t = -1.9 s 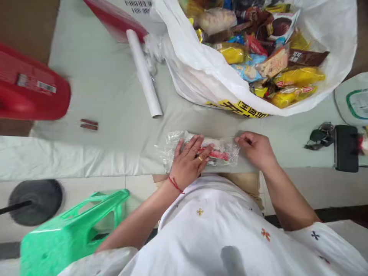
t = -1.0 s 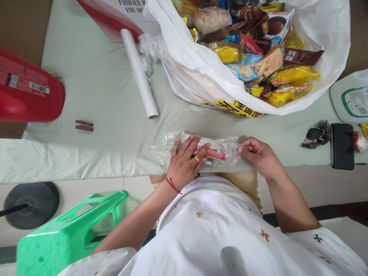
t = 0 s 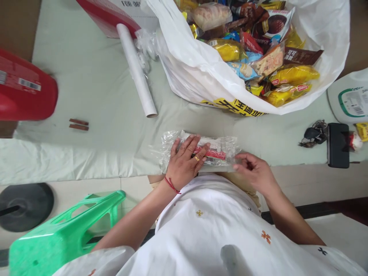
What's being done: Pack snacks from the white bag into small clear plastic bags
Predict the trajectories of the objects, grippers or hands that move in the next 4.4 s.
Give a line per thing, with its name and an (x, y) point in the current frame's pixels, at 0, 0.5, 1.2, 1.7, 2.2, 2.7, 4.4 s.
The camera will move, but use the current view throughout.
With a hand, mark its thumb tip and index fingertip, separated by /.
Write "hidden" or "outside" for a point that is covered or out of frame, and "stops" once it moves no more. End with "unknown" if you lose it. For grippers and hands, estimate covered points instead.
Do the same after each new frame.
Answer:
snack bundle wrapped in clear plastic: (208, 151) (208, 151) (208, 151) (205, 152) (198, 150) (200, 149) (184, 154)
left hand: (203, 158)/(210, 144) (203, 157)/(211, 145) (205, 158)/(209, 142) (207, 158)/(209, 144) (202, 156)/(207, 143) (208, 161)/(210, 143) (148, 123)/(151, 133)
right hand: (233, 164)/(235, 161) (243, 159)/(241, 145) (241, 152)/(236, 140) (228, 148)/(230, 151) (200, 152)/(201, 137) (229, 134)/(224, 127) (186, 162)/(177, 147)

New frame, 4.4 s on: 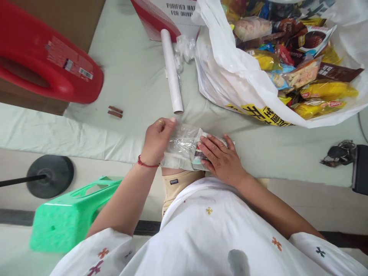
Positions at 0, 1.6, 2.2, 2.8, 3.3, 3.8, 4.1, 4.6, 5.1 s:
right hand: (203, 160)/(197, 144) (204, 160)/(197, 146) (205, 156)/(195, 144) (204, 156)/(196, 144) (204, 156)/(196, 144) (204, 156)/(195, 144) (204, 156)/(196, 144) (204, 157)/(196, 144) (204, 157)/(204, 133)

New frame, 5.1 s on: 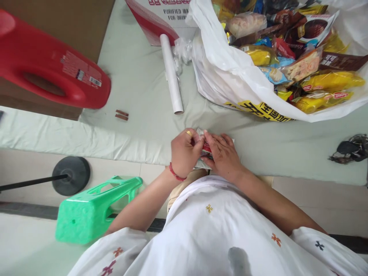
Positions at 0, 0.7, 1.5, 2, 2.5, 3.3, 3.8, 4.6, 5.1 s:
snack bundle wrapped in clear plastic: (207, 148) (215, 150) (212, 146) (214, 147) (215, 147) (222, 148) outside hidden hidden
left hand: (200, 137)/(195, 144) (225, 169)/(221, 143) (215, 178)/(229, 152) (218, 170)/(217, 145) (218, 168)/(227, 152) (219, 148)/(218, 144) (220, 153)/(218, 155) (185, 140)/(187, 139) (168, 99)/(159, 95)
right hand: (204, 155)/(202, 132) (226, 148)/(225, 119) (218, 166)/(215, 146) (219, 166)/(215, 143) (239, 166)/(239, 133) (236, 161)/(233, 135) outside (327, 151)/(320, 150) (295, 154)/(291, 152)

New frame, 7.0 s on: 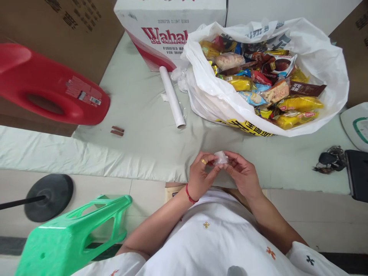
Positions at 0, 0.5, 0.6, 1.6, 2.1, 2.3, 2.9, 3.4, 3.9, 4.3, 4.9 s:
crumpled clear plastic film: (221, 159) (217, 157) (216, 157) (221, 156) (220, 165) (225, 168) (219, 165) (225, 169) (227, 164) (226, 169) (228, 174)
left hand: (222, 164)/(219, 161) (215, 157)/(215, 164) (215, 157)/(214, 164) (211, 153)/(207, 156) (214, 158)/(210, 152) (215, 160)/(217, 156) (201, 141)/(200, 149) (215, 149)/(213, 164) (220, 154)/(218, 160) (225, 155)/(220, 161) (227, 164)/(224, 172)
right hand: (222, 165)/(222, 154) (226, 163)/(227, 164) (226, 163)/(227, 164) (241, 159)/(236, 160) (225, 162)/(225, 167) (229, 166)/(229, 170) (237, 175)/(236, 179) (238, 178)/(234, 172) (228, 163)/(227, 164) (232, 162)/(229, 164) (236, 149)/(235, 151)

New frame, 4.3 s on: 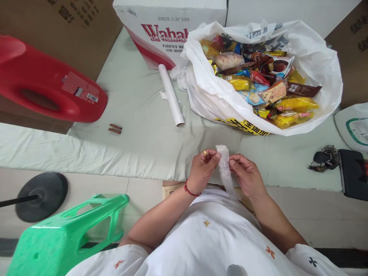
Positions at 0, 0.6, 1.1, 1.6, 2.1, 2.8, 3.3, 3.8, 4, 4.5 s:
crumpled clear plastic film: (225, 167) (226, 172) (222, 165) (216, 156) (224, 147) (226, 154) (227, 158) (232, 165) (230, 166) (233, 164)
left hand: (224, 153)/(219, 159) (226, 162)/(223, 169) (218, 151)/(213, 157) (202, 137)/(196, 142) (206, 146)/(194, 145) (232, 162)/(229, 167) (228, 159)/(223, 164) (227, 157)/(224, 165) (230, 148)/(224, 158) (233, 155)/(225, 169)
right hand: (230, 160)/(228, 162) (235, 147)/(234, 150) (245, 141)/(239, 146) (229, 179)/(227, 176) (246, 164)/(243, 165) (247, 166)/(241, 166) (239, 167)/(238, 169) (244, 164)/(241, 168) (241, 171)/(238, 175) (244, 166)/(242, 159)

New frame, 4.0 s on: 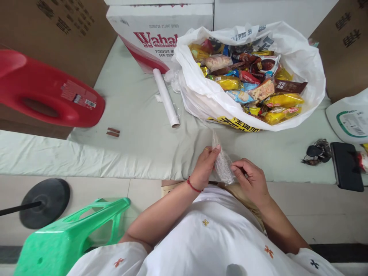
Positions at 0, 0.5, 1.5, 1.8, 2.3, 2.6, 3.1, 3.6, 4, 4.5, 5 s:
crumpled clear plastic film: (223, 163) (225, 161) (218, 152) (218, 158) (223, 162) (222, 159) (230, 164) (232, 158) (221, 150) (221, 149) (224, 155)
left hand: (221, 145)/(217, 155) (225, 151)/(218, 166) (211, 152)/(212, 153) (208, 143)/(210, 153) (216, 153)/(212, 156) (222, 147)/(221, 156) (213, 140)/(212, 150) (225, 151)/(223, 160) (210, 141)/(210, 152) (205, 141)/(218, 150) (213, 151)/(213, 164)
right hand: (233, 167)/(231, 171) (235, 162)/(234, 155) (222, 148)/(221, 154) (228, 148)/(223, 156) (228, 142)/(228, 152) (224, 151)/(220, 156) (237, 144)/(232, 150) (242, 136)/(239, 143) (228, 152)/(225, 156) (235, 142)/(234, 151) (242, 141)/(234, 148)

